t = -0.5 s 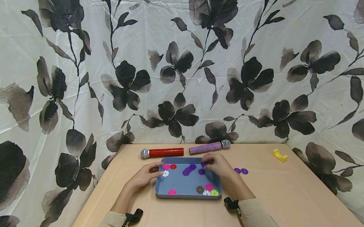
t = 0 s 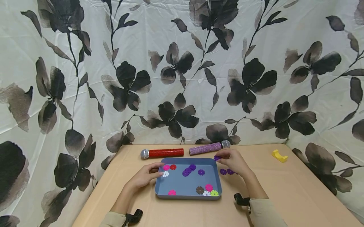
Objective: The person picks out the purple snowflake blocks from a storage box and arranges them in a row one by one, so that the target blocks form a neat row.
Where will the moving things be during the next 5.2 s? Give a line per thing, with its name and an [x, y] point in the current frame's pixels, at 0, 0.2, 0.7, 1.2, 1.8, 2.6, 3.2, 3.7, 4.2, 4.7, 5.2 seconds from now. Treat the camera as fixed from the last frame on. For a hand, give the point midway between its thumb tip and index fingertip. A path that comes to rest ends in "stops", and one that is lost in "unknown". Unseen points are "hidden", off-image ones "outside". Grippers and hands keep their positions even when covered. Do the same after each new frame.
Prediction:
purple snowflake block: [217, 158] [222, 156] [237, 156] [247, 159] [252, 166] [251, 170] stops
right hand: [216, 159] [223, 157] [237, 157] [248, 160] [253, 167] [252, 172] [251, 164] [241, 150] [227, 147] [207, 156] [199, 162]

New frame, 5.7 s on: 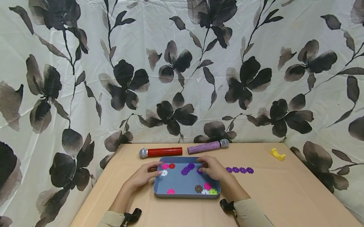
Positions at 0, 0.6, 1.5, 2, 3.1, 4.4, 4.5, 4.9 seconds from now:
purple snowflake block: [200, 171] [200, 170] [202, 166] [209, 160] [232, 155] [258, 167] stops
right hand: [197, 167] [198, 173] [200, 168] [207, 162] [234, 155] [258, 169] [258, 170] [258, 172]

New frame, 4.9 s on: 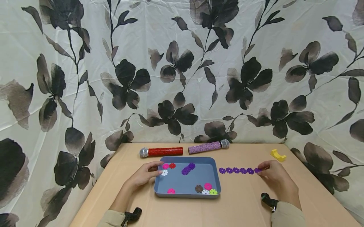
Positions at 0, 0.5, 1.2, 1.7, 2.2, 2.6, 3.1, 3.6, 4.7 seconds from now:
purple snowflake block: [192, 166] [192, 166] [192, 166] [192, 166] [192, 166] [193, 168] [194, 171] [193, 171] [209, 163]
right hand: [259, 172] [248, 154] [215, 153] [196, 160] [188, 166] [191, 170] [192, 173] [192, 174] [207, 164]

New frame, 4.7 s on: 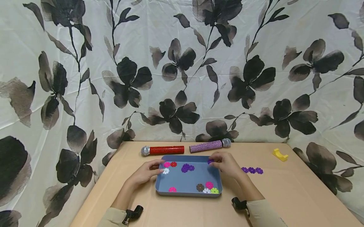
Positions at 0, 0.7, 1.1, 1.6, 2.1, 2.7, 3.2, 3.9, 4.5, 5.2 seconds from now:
purple snowflake block: [210, 162] [246, 155] [257, 156] [267, 162] [267, 169] stops
right hand: [208, 163] [245, 155] [258, 155] [267, 163] [269, 170] [268, 170] [260, 150] [221, 151] [193, 160] [182, 171]

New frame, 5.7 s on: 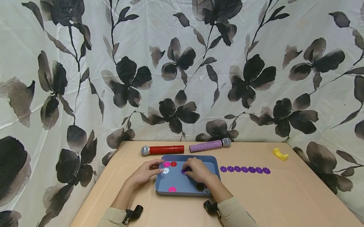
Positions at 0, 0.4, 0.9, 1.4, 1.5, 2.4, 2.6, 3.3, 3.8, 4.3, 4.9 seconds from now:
purple snowflake block: [184, 172] [184, 173] [190, 165] [200, 158] [204, 156] [237, 150] [243, 149] [265, 154] [271, 162] [274, 168] [273, 171]
right hand: [182, 173] [182, 175] [188, 167] [198, 159] [202, 157] [238, 151] [245, 149] [265, 154] [273, 164] [276, 170] [275, 172]

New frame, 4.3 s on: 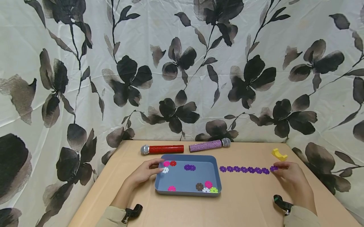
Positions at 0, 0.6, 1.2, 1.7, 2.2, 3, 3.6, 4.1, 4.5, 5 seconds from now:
right hand: [276, 170] [274, 172] [269, 149] [243, 143] [213, 152] [192, 161] [190, 168] [191, 171] [192, 170] [194, 165]

